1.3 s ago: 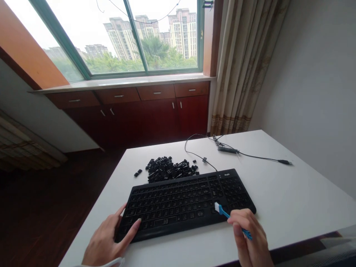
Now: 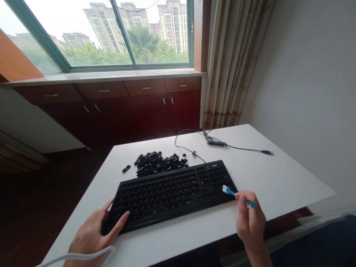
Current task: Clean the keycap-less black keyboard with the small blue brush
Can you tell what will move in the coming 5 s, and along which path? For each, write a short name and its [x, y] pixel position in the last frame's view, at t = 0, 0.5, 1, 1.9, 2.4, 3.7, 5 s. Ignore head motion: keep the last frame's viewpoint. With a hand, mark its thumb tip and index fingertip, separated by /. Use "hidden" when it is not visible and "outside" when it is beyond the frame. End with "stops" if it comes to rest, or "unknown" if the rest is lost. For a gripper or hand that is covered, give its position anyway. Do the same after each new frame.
small blue brush with white bristles: [239, 197] [240, 195] [241, 187] [231, 181] [232, 183] [208, 192] [241, 192]
thin metal key stabilizer wire: hidden hidden hidden [202, 197] [202, 197] [189, 199] [228, 189]
left hand: [124, 215]/[114, 198] [133, 214]/[119, 192] [134, 221]/[131, 218] [139, 224]/[125, 242] [139, 224]/[124, 243] [139, 223]/[123, 244] [139, 225]/[128, 240]
right hand: [243, 200]/[236, 197] [244, 198]/[237, 196] [245, 189]/[241, 188] [234, 182]/[230, 181] [235, 187]/[230, 185] [195, 201]/[191, 202] [238, 192]/[231, 190]

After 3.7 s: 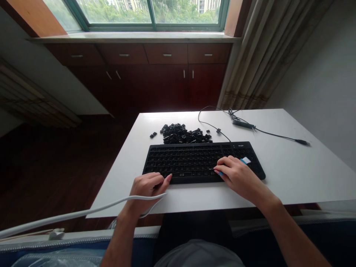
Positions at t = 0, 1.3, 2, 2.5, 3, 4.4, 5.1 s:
small blue brush with white bristles: [234, 166] [269, 173] [269, 167] [268, 163] [267, 164] [297, 163] [271, 168]
thin metal key stabilizer wire: [212, 169] [252, 168] [244, 169] [245, 167] hidden hidden hidden
right hand: [220, 171]/[215, 172] [265, 172]/[256, 169] [258, 170]/[249, 170] [257, 168]/[249, 169] [256, 167]/[249, 169] [298, 162]/[280, 157] [278, 159]/[269, 168]

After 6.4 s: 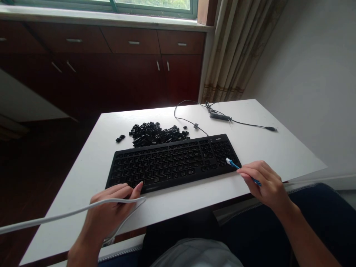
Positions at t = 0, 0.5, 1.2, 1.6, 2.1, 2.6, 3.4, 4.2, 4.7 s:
small blue brush with white bristles: [243, 171] [239, 173] [251, 165] [247, 154] [245, 151] [267, 160] [241, 155] [255, 155] [240, 154]
right hand: [243, 175]/[240, 173] [239, 177]/[237, 175] [245, 165]/[236, 159] [234, 164]/[227, 166] [232, 164]/[227, 168] [253, 156]/[240, 149] [242, 158]/[240, 156] [258, 157]/[253, 157] [236, 156]/[230, 148]

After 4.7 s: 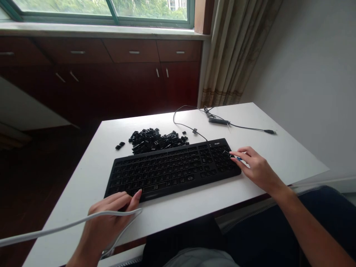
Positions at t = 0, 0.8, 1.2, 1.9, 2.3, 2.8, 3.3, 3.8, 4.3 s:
small blue brush with white bristles: [240, 159] [237, 158] [240, 162] [233, 163] [234, 163] [235, 164] [236, 165] [233, 165] [232, 164]
thin metal key stabilizer wire: [226, 152] [229, 154] [228, 164] [225, 167] stops
left hand: [139, 198]/[126, 213] [139, 198]/[126, 213] [165, 186]/[161, 189] [220, 169]/[222, 167] [223, 171]/[222, 168] [219, 165]/[221, 166] stops
right hand: [236, 161]/[229, 153] [238, 157]/[227, 154] [234, 165]/[227, 158] [230, 165]/[222, 160] [230, 164]/[223, 160] [230, 165]/[224, 163] stops

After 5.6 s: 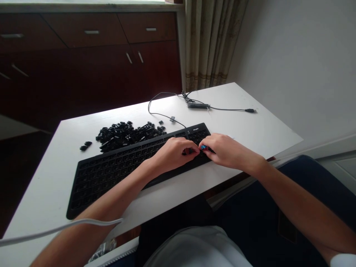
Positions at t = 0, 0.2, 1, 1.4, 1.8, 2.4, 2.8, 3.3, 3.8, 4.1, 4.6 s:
small blue brush with white bristles: [212, 145] [214, 145] [221, 143] [220, 142] [221, 141] [221, 141] [220, 141] [220, 142] [220, 140] [222, 141] [228, 142]
right hand: [205, 150]/[200, 151] [206, 150]/[199, 151] [206, 151]/[205, 151] [208, 149]/[207, 152] [209, 149]/[210, 153] [210, 150]/[209, 153] [212, 148]/[209, 154] [212, 148]/[210, 153] [211, 148]/[210, 154] [211, 149]/[211, 155] [214, 149]/[212, 150]

